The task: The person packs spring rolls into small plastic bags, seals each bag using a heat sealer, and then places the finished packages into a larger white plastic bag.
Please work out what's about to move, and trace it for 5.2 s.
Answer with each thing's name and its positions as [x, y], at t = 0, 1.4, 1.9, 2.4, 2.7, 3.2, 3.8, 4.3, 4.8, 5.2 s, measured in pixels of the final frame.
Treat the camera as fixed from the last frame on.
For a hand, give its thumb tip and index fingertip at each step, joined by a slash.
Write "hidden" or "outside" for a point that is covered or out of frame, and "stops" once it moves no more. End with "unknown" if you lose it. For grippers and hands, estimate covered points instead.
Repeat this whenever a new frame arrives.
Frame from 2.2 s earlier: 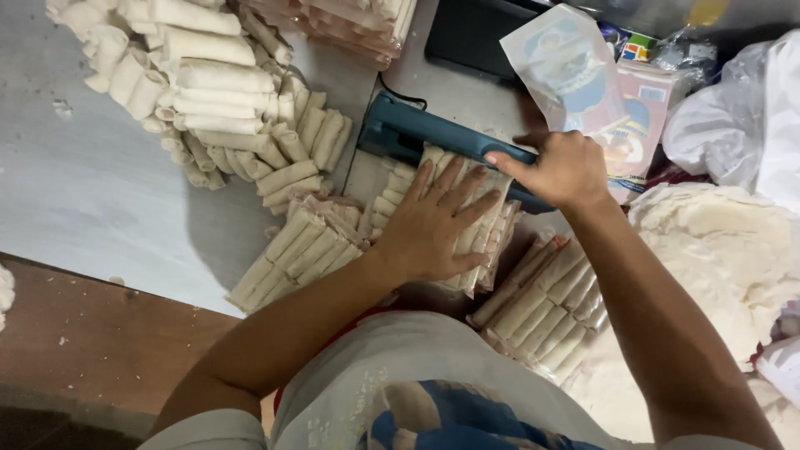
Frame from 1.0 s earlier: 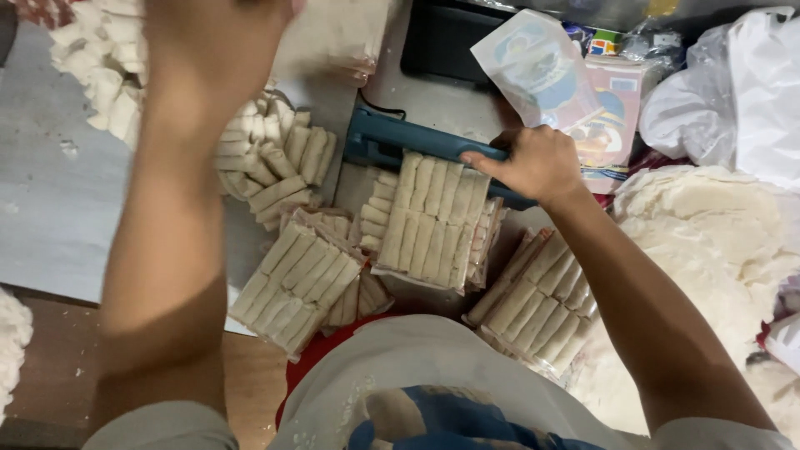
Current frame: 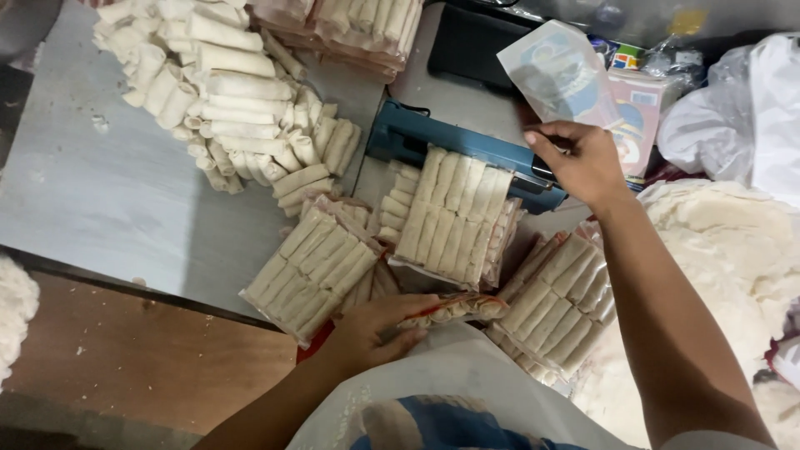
plastic pack of spring rolls: [452, 216] [346, 249] [321, 242] stops
plastic pack of spring rolls: [450, 311] [430, 298] [451, 294] [431, 280] [439, 287] [451, 272] [462, 215] [459, 209] [454, 210] [450, 209]
left hand: [421, 334]/[434, 301] [329, 258]/[299, 214] [356, 261]/[351, 214] [417, 289]/[423, 275] [430, 290]/[405, 293] [443, 241]/[451, 234] [472, 188]/[479, 159] [499, 238]/[501, 174] [493, 239]/[499, 179] [409, 82]/[425, 56]
right hand: [531, 134]/[530, 130] [481, 316]/[428, 218] [454, 312]/[466, 262] [451, 294]/[432, 277] [457, 295]/[438, 296] [475, 257]/[476, 249] [488, 155]/[514, 141] [593, 61]/[579, 86] [493, 149]/[518, 141] [489, 155]/[523, 158]

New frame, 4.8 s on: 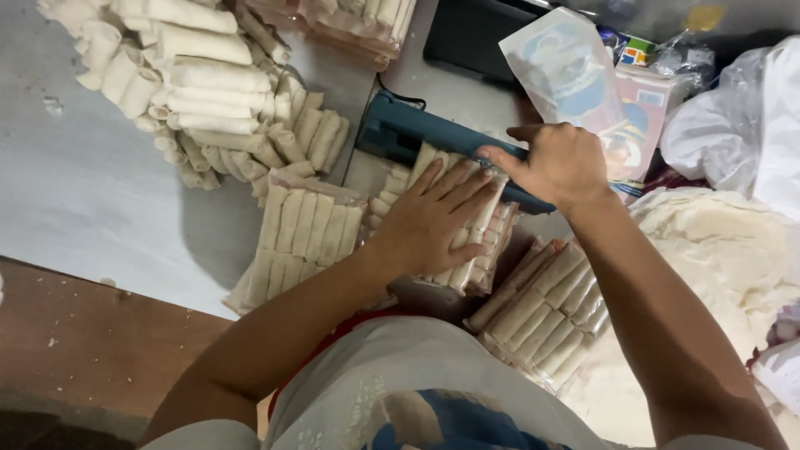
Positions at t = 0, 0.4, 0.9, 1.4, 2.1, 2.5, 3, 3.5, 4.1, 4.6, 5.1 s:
plastic pack of spring rolls: [448, 217] [444, 218] [444, 218] [444, 218] [444, 218] [444, 218] [444, 218] [444, 213] [452, 215] [302, 226] [303, 212]
plastic pack of spring rolls: [369, 13] [369, 13] [374, 2] [423, 296] [454, 343] [453, 339] [457, 330] [454, 331] [447, 334] [432, 340] [438, 303]
left hand: [488, 250]/[497, 187] [403, 79]/[422, 51] [375, 5]/outside [399, 282]/[511, 262] [429, 359]/[447, 322] [429, 354]/[450, 319] [433, 349]/[450, 313] [429, 348]/[448, 313] [423, 356]/[445, 319] [405, 342]/[422, 329] [420, 324]/[440, 292]
right hand: [491, 152]/[517, 142] [487, 158]/[521, 161] [481, 152]/[543, 175] [478, 149]/[533, 176] [479, 148]/[522, 153] [506, 127]/[520, 108] [584, 156]/[572, 145] [517, 168]/[531, 175] [479, 194]/[495, 196] [349, 233]/[366, 160] [456, 318]/[445, 293]

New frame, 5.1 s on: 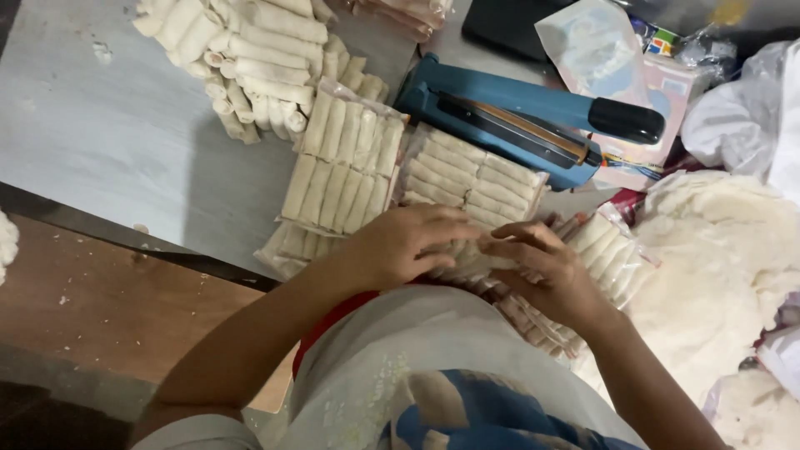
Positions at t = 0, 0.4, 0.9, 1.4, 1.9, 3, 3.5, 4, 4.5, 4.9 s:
blue heat sealer: [506, 120] [506, 120] [506, 120] [506, 120] [506, 120] [506, 120] [506, 120] [496, 107] [501, 110] [501, 102]
plastic pack of spring rolls: [472, 256] [459, 268] [470, 268] [478, 274] [466, 264] [482, 183] [492, 183] [489, 182] [480, 185] [480, 185]
left hand: [461, 267]/[482, 237] [451, 257]/[444, 256] [461, 288]/[475, 263] [450, 283]/[474, 273] [455, 268]/[451, 254] [458, 108]/[458, 109] [531, 224]/[544, 160] [527, 224]/[540, 160] [472, 59]/[480, 65] outside
right hand: [489, 272]/[481, 244] [477, 291]/[453, 263] [476, 292]/[473, 271] [496, 284]/[503, 267] [480, 259]/[480, 247] [526, 123]/[532, 128] [529, 109]/[542, 110] [532, 121]/[558, 123] [522, 128]/[549, 129] [521, 119]/[573, 143]

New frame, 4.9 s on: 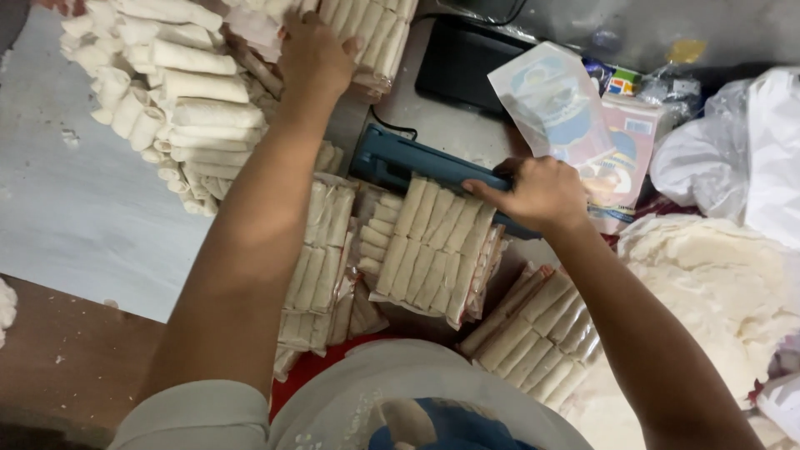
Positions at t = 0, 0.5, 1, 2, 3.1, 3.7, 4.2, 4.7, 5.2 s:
plastic pack of spring rolls: [435, 247] [435, 247] [435, 247] [439, 245] [548, 358] [546, 358] [538, 348] stops
plastic pack of spring rolls: [369, 35] [364, 35] [391, 378] [425, 356] [426, 376] [442, 358] [420, 337] [416, 338] [430, 321]
left hand: [358, 37]/[312, 18] [348, 46]/[323, 13] [368, 371]/[397, 360] [395, 381]/[416, 350] [408, 402]/[424, 360] [420, 360]/[436, 346] [408, 331]/[415, 320] [408, 343]/[411, 323] [409, 331]/[418, 324]
right hand: [467, 184]/[526, 203] [465, 184]/[510, 192] [467, 185]/[506, 184] [521, 196]/[526, 194] [596, 339]/[642, 308] [460, 386]/[511, 299] [447, 360]/[422, 343] [438, 336]/[420, 327] [447, 335]/[446, 330]

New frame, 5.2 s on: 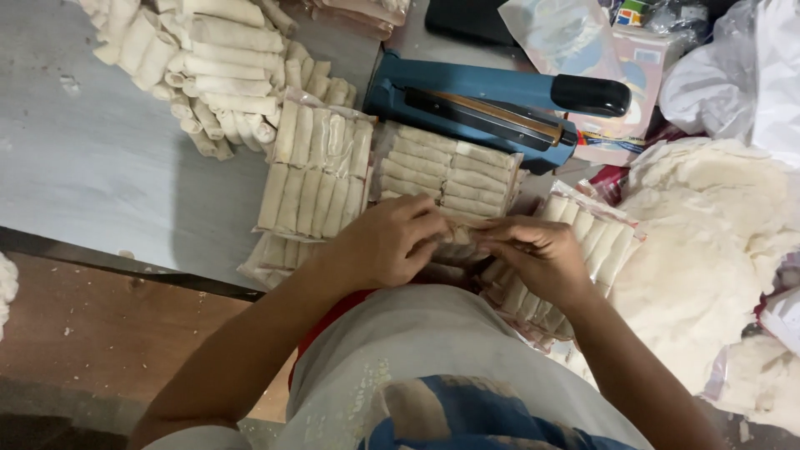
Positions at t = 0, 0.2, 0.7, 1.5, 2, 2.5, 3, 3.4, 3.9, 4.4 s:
blue heat sealer: [475, 109] [475, 109] [475, 109] [475, 109] [475, 109] [458, 99] [459, 99] [463, 95] [458, 93] [462, 102]
plastic pack of spring rolls: [458, 240] [453, 236] [462, 238] [467, 176] [469, 176] [461, 178] stops
plastic pack of spring rolls: outside outside outside outside outside outside outside outside [449, 184] [451, 274]
left hand: [440, 246]/[449, 239] [450, 244]/[451, 209] [455, 218]/[454, 208] [475, 145]/[459, 117] [509, 199]/[505, 130] [505, 194]/[502, 129] outside outside [444, 159]/[416, 208] [444, 299]/[460, 253]
right hand: [477, 249]/[476, 244] [469, 255]/[478, 222] [478, 226]/[480, 220] [491, 112]/[518, 106] [578, 27]/[568, 44] [506, 106]/[529, 102] [496, 105]/[529, 107] [497, 104]/[533, 114] [494, 107]/[534, 122] [495, 111]/[536, 123]

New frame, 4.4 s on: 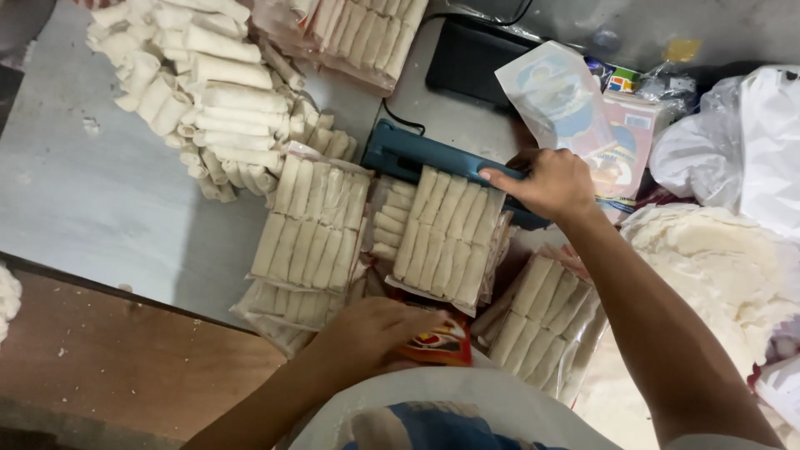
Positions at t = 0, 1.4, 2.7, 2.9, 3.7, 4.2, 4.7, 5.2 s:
blue heat sealer: [452, 164] [449, 182] stops
plastic pack of spring rolls: [448, 236] [444, 241] [536, 339] [519, 356] stops
plastic pack of spring rolls: [431, 337] [417, 343] [451, 309] [436, 289] [442, 309] [454, 304] [445, 300] [446, 259]
left hand: [424, 360]/[441, 318] [389, 366]/[410, 343] [430, 291]/[436, 288] [431, 285]/[444, 253] [425, 337]/[445, 296] [421, 319]/[477, 310] [432, 303]/[436, 288] [455, 183]/[450, 182]
right hand: [484, 172]/[526, 183] [504, 192]/[507, 199] [480, 345]/[517, 271] [449, 307]/[448, 278] [457, 314]/[447, 292] [479, 317]/[483, 313] [460, 296]/[460, 287] [485, 207]/[492, 206]

